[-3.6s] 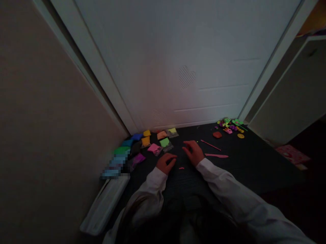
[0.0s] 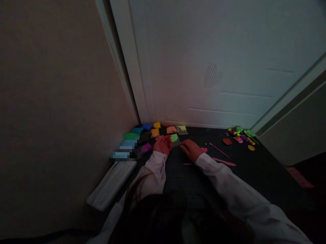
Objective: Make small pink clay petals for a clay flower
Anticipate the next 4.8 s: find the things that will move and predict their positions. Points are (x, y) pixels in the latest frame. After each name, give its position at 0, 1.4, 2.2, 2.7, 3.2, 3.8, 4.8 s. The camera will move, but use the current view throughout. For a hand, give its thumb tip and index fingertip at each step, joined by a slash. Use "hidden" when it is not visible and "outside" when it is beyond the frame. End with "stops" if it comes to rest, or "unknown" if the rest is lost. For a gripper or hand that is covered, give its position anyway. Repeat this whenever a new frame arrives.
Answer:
pink clay strip: (187, 164) (185, 163) (187, 163) (188, 162) (189, 162) (189, 161) (185, 155)
pink plastic clay knife: (225, 162) (225, 162) (225, 162) (225, 162) (221, 161) (217, 163) (192, 153)
left hand: (164, 136)/(170, 136) (165, 137)/(171, 137) (166, 137)/(172, 137) (167, 138)/(173, 138) (184, 164)/(185, 159) (186, 163)/(188, 161) (184, 156)/(183, 156)
right hand: (182, 147)/(181, 146) (176, 157)/(182, 156) (177, 169)/(183, 167) (183, 145)/(187, 147) (219, 161)/(217, 158) (214, 158)/(212, 161) (194, 161)/(191, 153)

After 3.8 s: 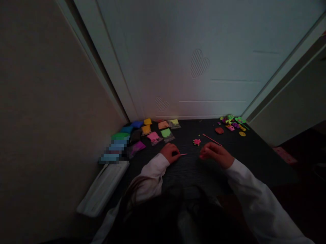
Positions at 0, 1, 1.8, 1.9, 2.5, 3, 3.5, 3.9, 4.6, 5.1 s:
pink clay strip: (183, 155) (179, 149) (179, 149) (179, 149) (180, 149) (178, 151) stops
pink plastic clay knife: (210, 153) (185, 145) (184, 148) (184, 148) (185, 149) (185, 147) (190, 141) (191, 138) (194, 135) (194, 136)
small pink clay piece: hidden hidden hidden hidden hidden hidden (180, 147) (180, 144) (177, 140) (174, 138)
left hand: (180, 157)/(182, 155) (178, 150)/(177, 150) (179, 151)/(177, 150) (179, 151)/(177, 151) (180, 151)/(178, 150) (179, 151)/(177, 151) (179, 147)/(180, 144) (179, 145)/(179, 144) (176, 143)/(176, 141) (172, 139)/(171, 136)
right hand: (207, 149)/(205, 152) (189, 154)/(185, 147) (188, 157)/(183, 149) (188, 157)/(183, 149) (187, 157)/(184, 150) (187, 156)/(185, 149) (192, 149)/(189, 143) (193, 148)/(191, 142) (196, 146)/(193, 140) (196, 146)/(193, 140)

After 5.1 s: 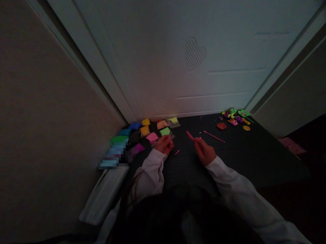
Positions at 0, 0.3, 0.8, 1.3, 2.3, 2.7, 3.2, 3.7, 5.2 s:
pink plastic clay knife: (192, 138) (192, 138) (193, 137) (193, 137) (198, 134) (212, 132) (215, 145) stops
left hand: (171, 140)/(170, 137) (171, 140)/(172, 134) (168, 137)/(167, 138) (171, 139)/(172, 134) (175, 143)/(176, 137) (172, 138)/(173, 140) (175, 142)/(177, 143) (173, 142)/(174, 144) (178, 148)/(177, 144)
right hand: (197, 146)/(194, 140) (197, 146)/(194, 140) (198, 146)/(194, 140) (198, 146)/(193, 141) (202, 142)/(202, 134) (216, 137)/(213, 131) (218, 148)/(217, 144) (219, 148)/(218, 142) (220, 147)/(219, 141)

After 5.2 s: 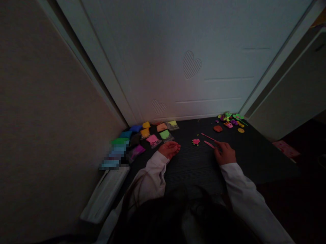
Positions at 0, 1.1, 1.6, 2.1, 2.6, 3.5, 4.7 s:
left hand: (177, 149)/(176, 145) (175, 147)/(173, 144) (170, 139)/(170, 144) (173, 144)/(173, 142) (174, 146)/(173, 143) (172, 141)/(173, 140) (172, 141)/(171, 146)

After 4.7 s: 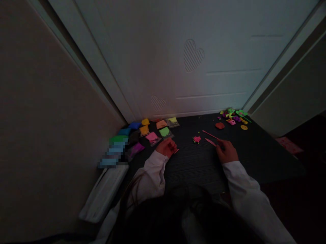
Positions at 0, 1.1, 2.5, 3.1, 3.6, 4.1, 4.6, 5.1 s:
left hand: (171, 139)/(170, 145) (178, 145)/(178, 143) (173, 140)/(175, 142) stops
right hand: (218, 146)/(217, 140) (217, 146)/(216, 141) (187, 163)/(184, 154) (187, 164)/(183, 155) (189, 161)/(185, 152) (187, 155)/(188, 154) (190, 157)/(188, 153) (188, 155)/(188, 153)

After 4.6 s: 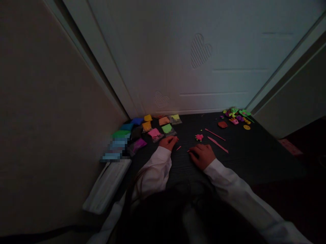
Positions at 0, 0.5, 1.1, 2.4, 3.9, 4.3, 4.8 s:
left hand: (177, 137)/(178, 140) (177, 138)/(178, 140) (177, 138)/(178, 140) (178, 138)/(178, 140) (178, 138)/(179, 140) (177, 138)/(178, 140) (187, 154)/(187, 149)
right hand: (192, 154)/(191, 150) (191, 152)/(190, 150) (194, 157)/(191, 150) (192, 164)/(190, 150) (193, 152)/(191, 150) (204, 147)/(203, 142) (215, 142)/(215, 143)

